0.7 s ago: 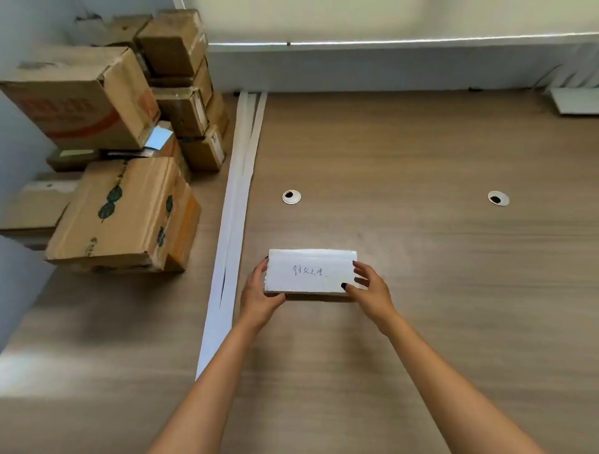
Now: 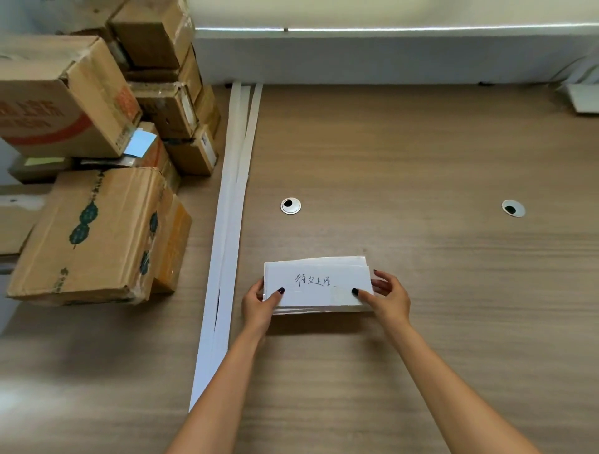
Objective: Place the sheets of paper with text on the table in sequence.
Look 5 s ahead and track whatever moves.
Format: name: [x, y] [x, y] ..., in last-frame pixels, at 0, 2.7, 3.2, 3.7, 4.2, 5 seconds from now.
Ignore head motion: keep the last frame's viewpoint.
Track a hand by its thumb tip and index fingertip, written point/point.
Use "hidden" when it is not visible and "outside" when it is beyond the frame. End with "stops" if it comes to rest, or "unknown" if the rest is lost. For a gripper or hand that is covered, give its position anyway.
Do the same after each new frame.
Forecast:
white card marked 待处理: [318, 284] [292, 120] stops
white card marked 处理中: hidden hidden [358, 163] [417, 154] [393, 125] [377, 124]
white card marked 已完成: hidden hidden [368, 188] [412, 181] [379, 180] [376, 183]

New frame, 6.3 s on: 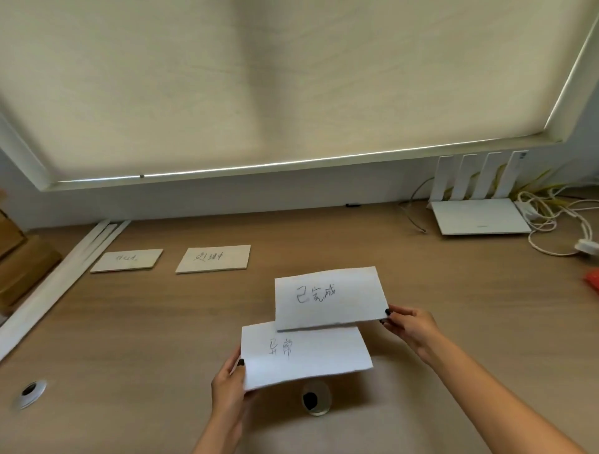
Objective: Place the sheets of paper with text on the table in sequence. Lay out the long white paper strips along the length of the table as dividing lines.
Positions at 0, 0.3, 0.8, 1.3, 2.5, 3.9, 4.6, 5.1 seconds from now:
white card marked 已完成: [330, 299] [326, 260] [317, 255] stops
white card marked 异常: [304, 352] [308, 346] [315, 345] [328, 322] [430, 252] [441, 246] stops
left hand: [251, 368]/[249, 346] [257, 356]/[258, 335] [263, 347]/[265, 327] [282, 327]/[280, 308] [402, 266]/[392, 249] outside outside outside
right hand: [389, 319]/[384, 311] [366, 276]/[366, 272] [353, 265]/[356, 263] [369, 274]/[374, 277] [481, 262]/[490, 249] outside outside outside

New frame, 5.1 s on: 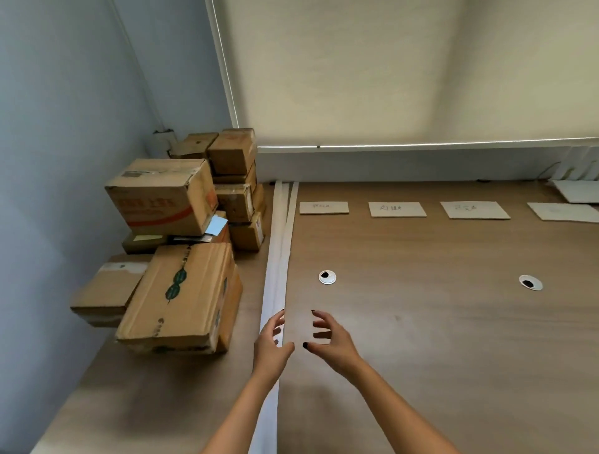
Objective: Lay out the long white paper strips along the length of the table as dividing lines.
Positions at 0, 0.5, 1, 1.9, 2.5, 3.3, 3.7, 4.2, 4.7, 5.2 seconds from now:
long white paper strip: hidden hidden hidden [264, 287] [268, 279] [367, 284] [389, 292] [385, 290] [388, 276] [388, 276]
long white paper strip: hidden hidden hidden hidden hidden [327, 276] [343, 284] [345, 287] [362, 282] [413, 285]
long white paper strip: hidden hidden hidden hidden hidden [331, 276] [352, 283] [351, 284] [369, 279] [422, 283]
long white paper strip: [271, 286] [270, 292] [269, 291] [257, 287] [260, 278] [320, 276] [336, 284] [338, 287] [356, 282] [404, 284]
left hand: [292, 343]/[284, 311] [265, 363]/[258, 342] [267, 354]/[257, 341] [256, 350]/[251, 341] [265, 347]/[261, 338] [346, 356]/[338, 341] [381, 374]/[368, 357] [386, 376]/[369, 360] [396, 371]/[383, 353] [447, 370]/[437, 349]
right hand: [303, 344]/[310, 313] [266, 369]/[279, 349] [267, 365]/[273, 359] [279, 371]/[284, 366] [260, 340]/[253, 348] [385, 336]/[380, 339] [415, 338]/[412, 344] [407, 332]/[404, 338] [417, 337]/[416, 341] [445, 351]/[439, 347]

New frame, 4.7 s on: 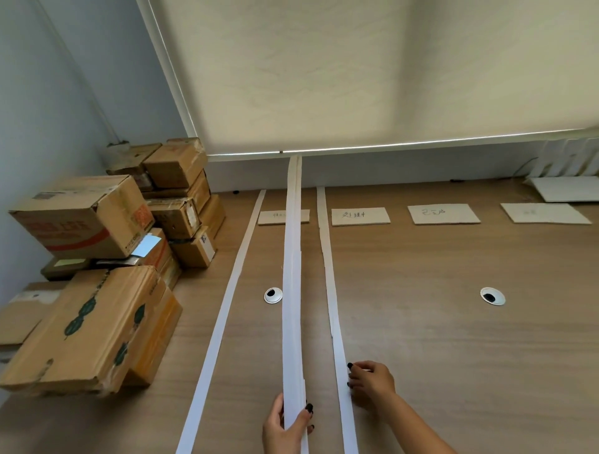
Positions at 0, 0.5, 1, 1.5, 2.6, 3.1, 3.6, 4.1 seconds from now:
long white paper strip: [294, 304] [344, 306] [422, 306] [452, 298] [451, 303] stops
long white paper strip: [291, 304] [341, 306] [407, 305] [424, 295] [462, 291] [574, 292] outside [583, 296]
long white paper strip: [288, 304] [342, 308] [421, 307] [440, 293] [477, 288] [595, 289] outside outside
left hand: [310, 414]/[298, 392] [364, 413]/[356, 387] [475, 407]/[455, 388] [507, 403]/[484, 383] [535, 388]/[520, 367] outside outside outside
right hand: [350, 367]/[350, 371] [359, 392]/[354, 387] [481, 387]/[478, 382] [517, 377]/[512, 372] [513, 359]/[506, 363] outside outside outside

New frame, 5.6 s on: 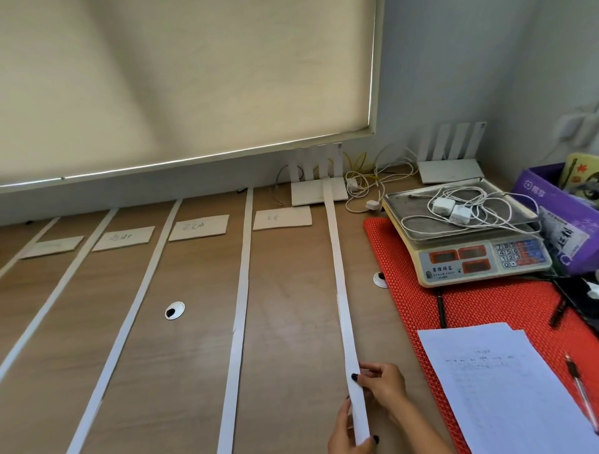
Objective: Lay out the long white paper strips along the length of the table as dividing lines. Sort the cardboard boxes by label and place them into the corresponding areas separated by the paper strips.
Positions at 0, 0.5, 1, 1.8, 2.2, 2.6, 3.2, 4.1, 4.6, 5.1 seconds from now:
long white paper strip: [344, 314] [342, 311] [344, 312] [333, 306] stops
right hand: [352, 381]/[354, 370] [356, 380]/[356, 370] [357, 378]/[364, 369] [198, 373]/[229, 309] outside/[42, 354] outside outside outside outside outside

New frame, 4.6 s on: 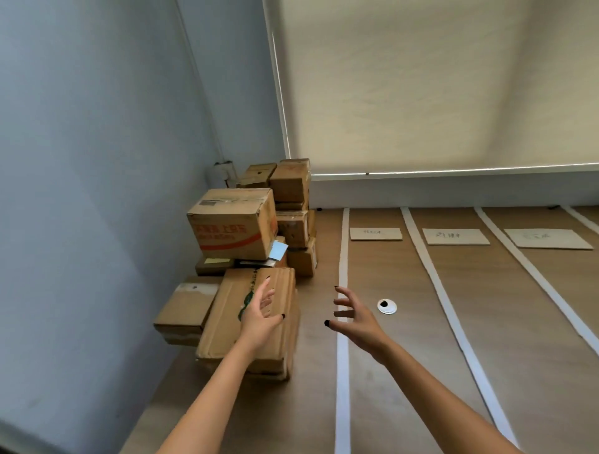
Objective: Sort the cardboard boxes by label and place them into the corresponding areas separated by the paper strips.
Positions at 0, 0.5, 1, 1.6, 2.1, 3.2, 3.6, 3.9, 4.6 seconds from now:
cardboard box with green leaf tape: [246, 316] [262, 322] [270, 318] [327, 303] [366, 308] [378, 311] [390, 297] [388, 297] [397, 283]
left hand: [282, 316]/[269, 279] [226, 323]/[216, 298] [231, 320]/[218, 297] [294, 310]/[281, 281] [338, 303]/[331, 270] [345, 278]/[323, 246] [351, 298]/[333, 247] [329, 261]/[336, 257] [352, 302]/[340, 269]
right hand: [325, 322]/[334, 288] [265, 321]/[286, 302] [268, 318]/[289, 301] [347, 314]/[365, 293] [408, 322]/[400, 323] [439, 313]/[430, 318] [493, 277]/[438, 300] [477, 287]/[444, 286] [475, 309]/[474, 259]

